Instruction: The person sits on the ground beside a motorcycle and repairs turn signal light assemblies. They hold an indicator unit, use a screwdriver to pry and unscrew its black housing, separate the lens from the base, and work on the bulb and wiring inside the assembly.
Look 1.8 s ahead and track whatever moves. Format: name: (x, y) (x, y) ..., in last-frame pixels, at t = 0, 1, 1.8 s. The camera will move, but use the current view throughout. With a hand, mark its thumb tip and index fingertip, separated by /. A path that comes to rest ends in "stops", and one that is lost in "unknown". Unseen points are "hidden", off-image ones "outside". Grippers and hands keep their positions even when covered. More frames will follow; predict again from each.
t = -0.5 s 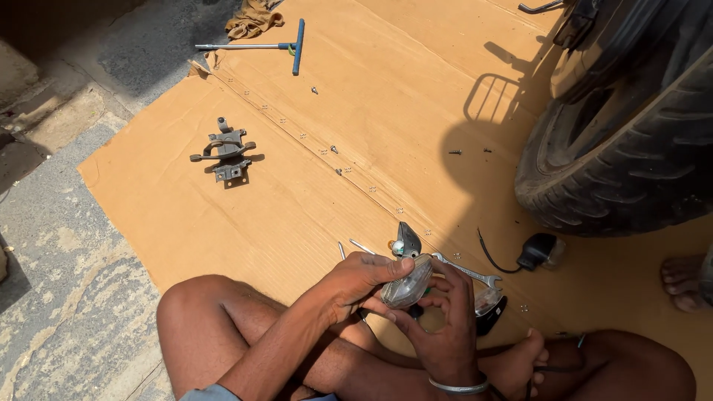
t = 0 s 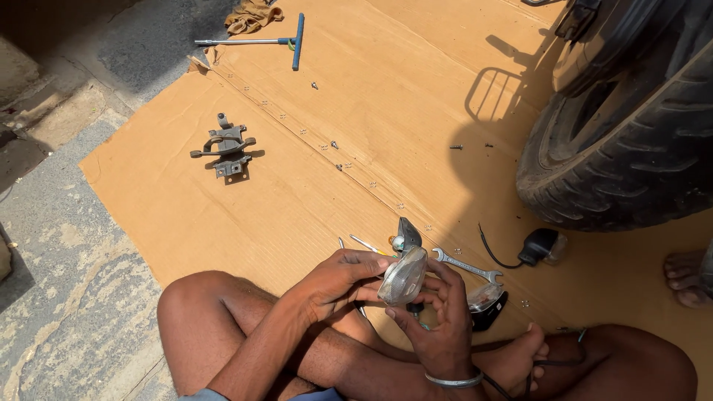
clear indicator lens: (402, 277) (322, 225) (316, 222)
left hand: (383, 260)/(398, 266) (313, 225)/(306, 224) (386, 251)/(378, 240)
right hand: (388, 309)/(428, 260) (397, 258)/(420, 236) (400, 260)/(411, 224)

